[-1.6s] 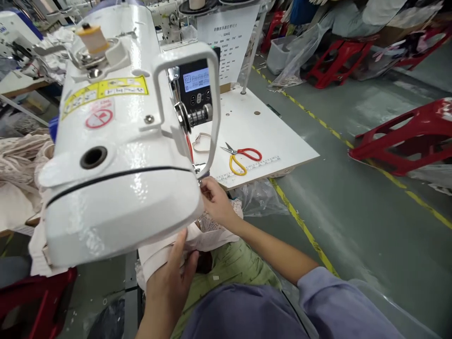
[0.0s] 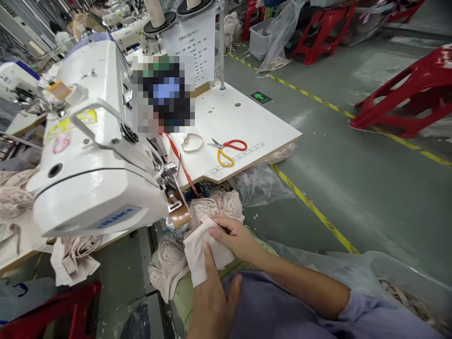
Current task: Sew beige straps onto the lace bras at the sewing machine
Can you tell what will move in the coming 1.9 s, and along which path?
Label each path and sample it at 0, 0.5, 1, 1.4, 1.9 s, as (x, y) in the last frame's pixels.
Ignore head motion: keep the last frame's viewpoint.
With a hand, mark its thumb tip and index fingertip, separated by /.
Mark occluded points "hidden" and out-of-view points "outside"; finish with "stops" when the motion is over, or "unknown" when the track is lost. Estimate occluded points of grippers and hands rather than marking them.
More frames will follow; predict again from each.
beige lace bra: (198, 250) (204, 255) (186, 267) (182, 267) (180, 268)
right hand: (209, 229)/(214, 238) (218, 247)/(221, 255) (218, 263)/(217, 266) (216, 270)/(211, 275) (214, 275)/(207, 278)

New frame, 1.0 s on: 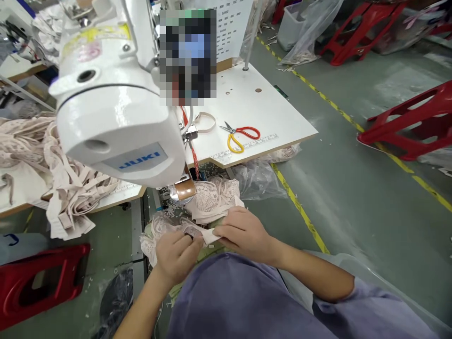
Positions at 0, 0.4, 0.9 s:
left hand: (196, 238)/(202, 241) (193, 240)/(200, 243) (192, 243)/(197, 254)
right hand: (217, 234)/(216, 237) (215, 240)/(210, 243) (213, 243)/(208, 244)

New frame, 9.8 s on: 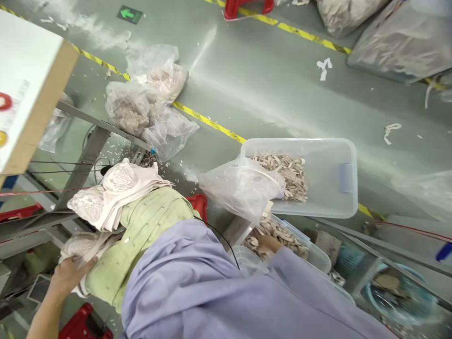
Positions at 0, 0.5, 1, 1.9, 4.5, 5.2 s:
bundle of beige straps: hidden (268, 236) (159, 259) (65, 288) outside hidden
beige lace bra: (85, 250) (79, 258) (70, 272) (70, 272) (70, 272) (74, 299)

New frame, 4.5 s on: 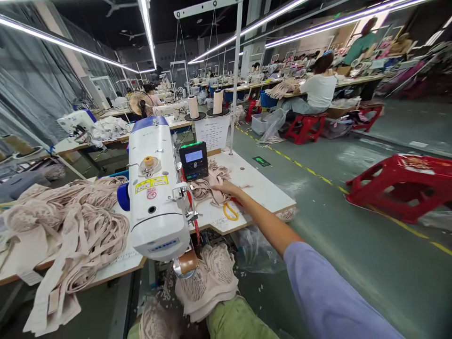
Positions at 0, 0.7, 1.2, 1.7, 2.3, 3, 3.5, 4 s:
bundle of beige straps: (210, 184) hidden hidden (220, 183) stops
beige lace bra: (157, 320) outside outside outside (243, 332) (223, 330) (223, 326) (224, 322)
single beige strap: hidden hidden (233, 308) (254, 299) (239, 290) (217, 288) (203, 175) (201, 171)

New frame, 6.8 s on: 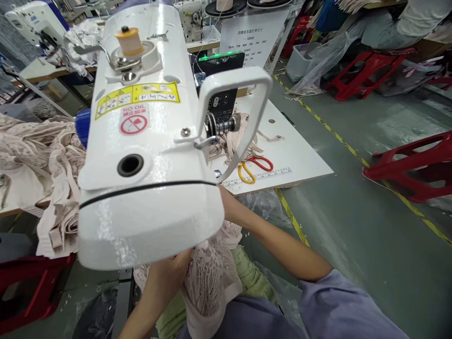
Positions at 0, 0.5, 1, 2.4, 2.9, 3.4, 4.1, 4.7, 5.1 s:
beige lace bra: (210, 273) (210, 265) (206, 261) (206, 256) (211, 253) (208, 250) (205, 250) (207, 259) outside
single beige strap: hidden hidden hidden hidden hidden hidden (193, 212) (187, 215) (261, 230)
left hand: (191, 237)/(197, 226) (191, 238)/(196, 231) (184, 240)/(189, 236) (206, 246)/(203, 225) (207, 244)/(207, 224) (178, 238)/(177, 231) (181, 230)/(179, 241) (184, 228)/(184, 224) (270, 290)/(294, 296)

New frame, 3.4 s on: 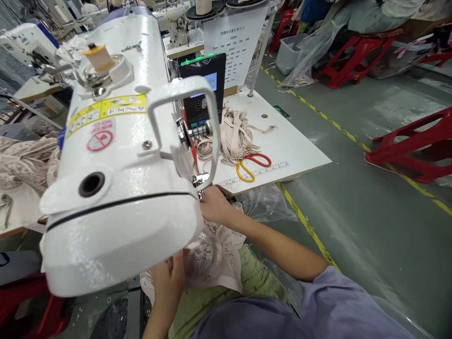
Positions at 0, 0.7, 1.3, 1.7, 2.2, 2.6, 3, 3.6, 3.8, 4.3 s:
beige lace bra: (208, 254) (205, 255) (207, 263) outside (241, 289) (221, 271) (217, 293) (221, 297) (221, 298) (217, 302)
single beige strap: hidden (190, 217) (184, 220) (253, 231) (270, 230) (267, 241) (208, 273) (207, 276) (206, 273) hidden
left hand: (177, 245)/(176, 237) (179, 236)/(178, 248) (181, 234)/(183, 230) (272, 291)/(299, 294) (186, 295)/(184, 301) (161, 258)/(159, 250) (194, 279)/(200, 268) (204, 284)/(205, 290) (201, 283)/(208, 284) (195, 293)/(200, 295)
right hand: (187, 199)/(183, 200) (189, 199)/(184, 196) (192, 200)/(192, 198) (247, 219)/(235, 218) (285, 197)/(296, 207) (276, 202)/(281, 206) (215, 280)/(218, 275) (211, 283)/(210, 283) (212, 272)/(212, 272) (209, 313)/(207, 314)

